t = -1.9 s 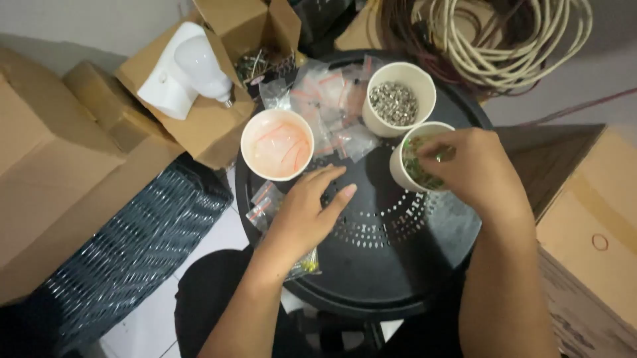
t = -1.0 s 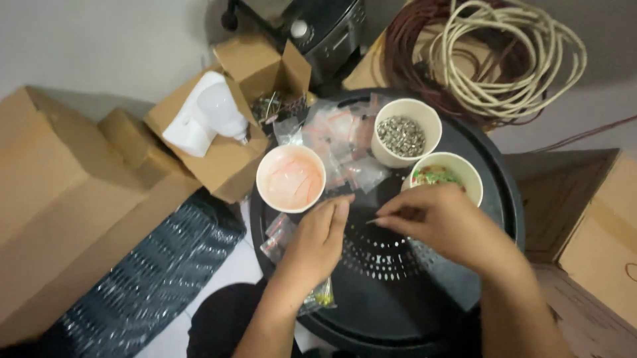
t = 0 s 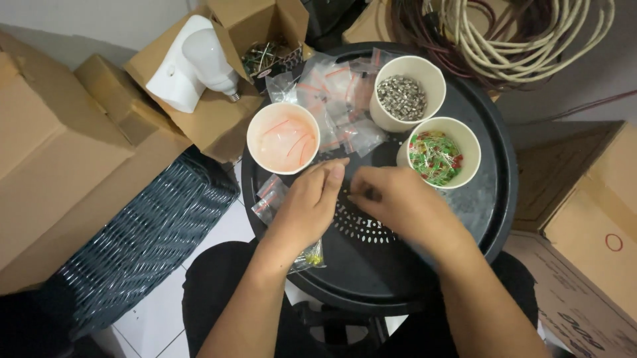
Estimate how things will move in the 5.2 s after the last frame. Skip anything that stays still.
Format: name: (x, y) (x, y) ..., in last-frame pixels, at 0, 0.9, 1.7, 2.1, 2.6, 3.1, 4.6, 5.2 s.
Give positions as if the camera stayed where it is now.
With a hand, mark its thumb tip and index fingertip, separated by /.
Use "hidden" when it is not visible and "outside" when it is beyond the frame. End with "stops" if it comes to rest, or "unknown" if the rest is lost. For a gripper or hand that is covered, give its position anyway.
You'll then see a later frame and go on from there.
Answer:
yellow LED: hidden hidden (422, 153) (365, 202) (357, 196) (359, 200) hidden hidden
left hand: (341, 160)/(349, 162) (357, 146)/(356, 169) (363, 146)/(366, 150) (352, 143)/(357, 150) (351, 147)/(363, 154) (362, 179)/(363, 164) (340, 252)/(366, 170) (340, 253)/(362, 163)
right hand: (361, 203)/(355, 194) (419, 155)/(411, 153) (436, 153)/(430, 145) (376, 211)/(369, 202) (367, 203)/(356, 197) (369, 210)/(354, 200) (424, 143)/(422, 145) (438, 143)/(437, 140)

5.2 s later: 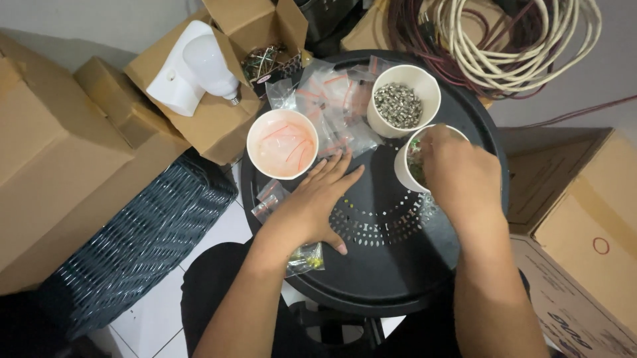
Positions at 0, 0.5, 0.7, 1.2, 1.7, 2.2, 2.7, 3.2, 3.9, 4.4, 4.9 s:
yellow LED: hidden (432, 147) (411, 143) (367, 201) (359, 210) stops
right hand: (433, 151)/(432, 148) (440, 142)/(439, 148) (415, 158)/(409, 137) (371, 211)/(369, 199) (361, 216)/(360, 212) (366, 220)/(357, 208) (447, 139)/(455, 157) (435, 146)/(431, 144) (424, 145)/(422, 153) (429, 152)/(432, 164) (424, 151)/(422, 151)

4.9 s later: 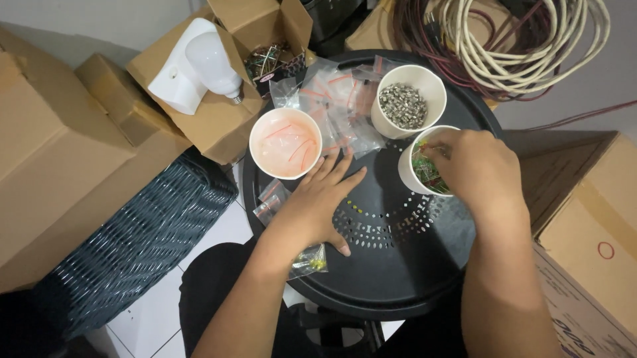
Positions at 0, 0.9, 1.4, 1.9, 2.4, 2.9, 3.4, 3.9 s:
left hand: (344, 257)/(364, 168) (343, 258)/(350, 199) stops
right hand: (429, 151)/(426, 152) (428, 160)/(431, 155) (447, 148)/(444, 154) (423, 157)/(423, 162) (425, 153)/(429, 164) (428, 152)/(426, 151) (424, 157)/(419, 157) (427, 140)/(425, 148)

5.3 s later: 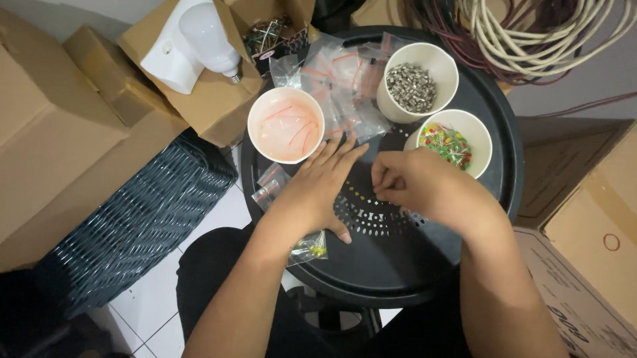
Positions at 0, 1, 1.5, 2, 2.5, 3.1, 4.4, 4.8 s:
yellow LED: (374, 191) (364, 199) stops
yellow LED: hidden hidden hidden (430, 135) (384, 193) (384, 199) (371, 201) (371, 201)
right hand: (388, 197)/(382, 192) (397, 175)/(393, 164) (435, 132)/(428, 136) (442, 136)/(448, 139) (393, 201)/(386, 201) (393, 201)/(390, 201) (434, 140)/(425, 140) (426, 144)/(427, 142)

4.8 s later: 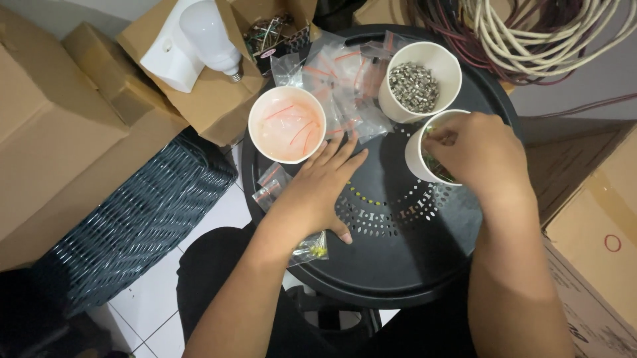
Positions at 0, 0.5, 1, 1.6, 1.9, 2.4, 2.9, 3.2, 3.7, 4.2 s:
yellow LED: hidden hidden (453, 143) (399, 186) (389, 195) (387, 202) (378, 203) stops
right hand: (429, 144)/(430, 142) (427, 141)/(427, 151) (469, 149)/(472, 151) (408, 189)/(407, 196) (396, 195)/(397, 203) (398, 199)/(396, 213) (411, 182)/(406, 187) (395, 215)/(405, 212) (451, 179)/(451, 185) (445, 150)/(443, 141)

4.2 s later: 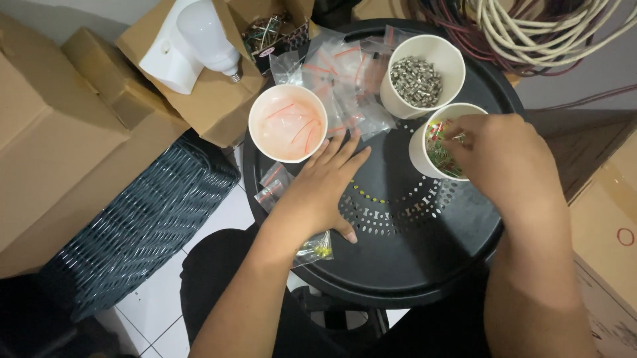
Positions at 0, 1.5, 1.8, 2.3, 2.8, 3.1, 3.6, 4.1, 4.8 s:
yellow LED: hidden (434, 125) (451, 125) (428, 154) (400, 179) (394, 198) (399, 199) (395, 200) (390, 202)
right hand: (449, 145)/(447, 136) (432, 141)/(439, 149) (457, 137)/(461, 131) (426, 162)/(449, 162) (409, 185)/(406, 185) (403, 204)/(403, 211) (412, 204)/(407, 210) (401, 210)/(389, 204) (463, 125)/(458, 121)

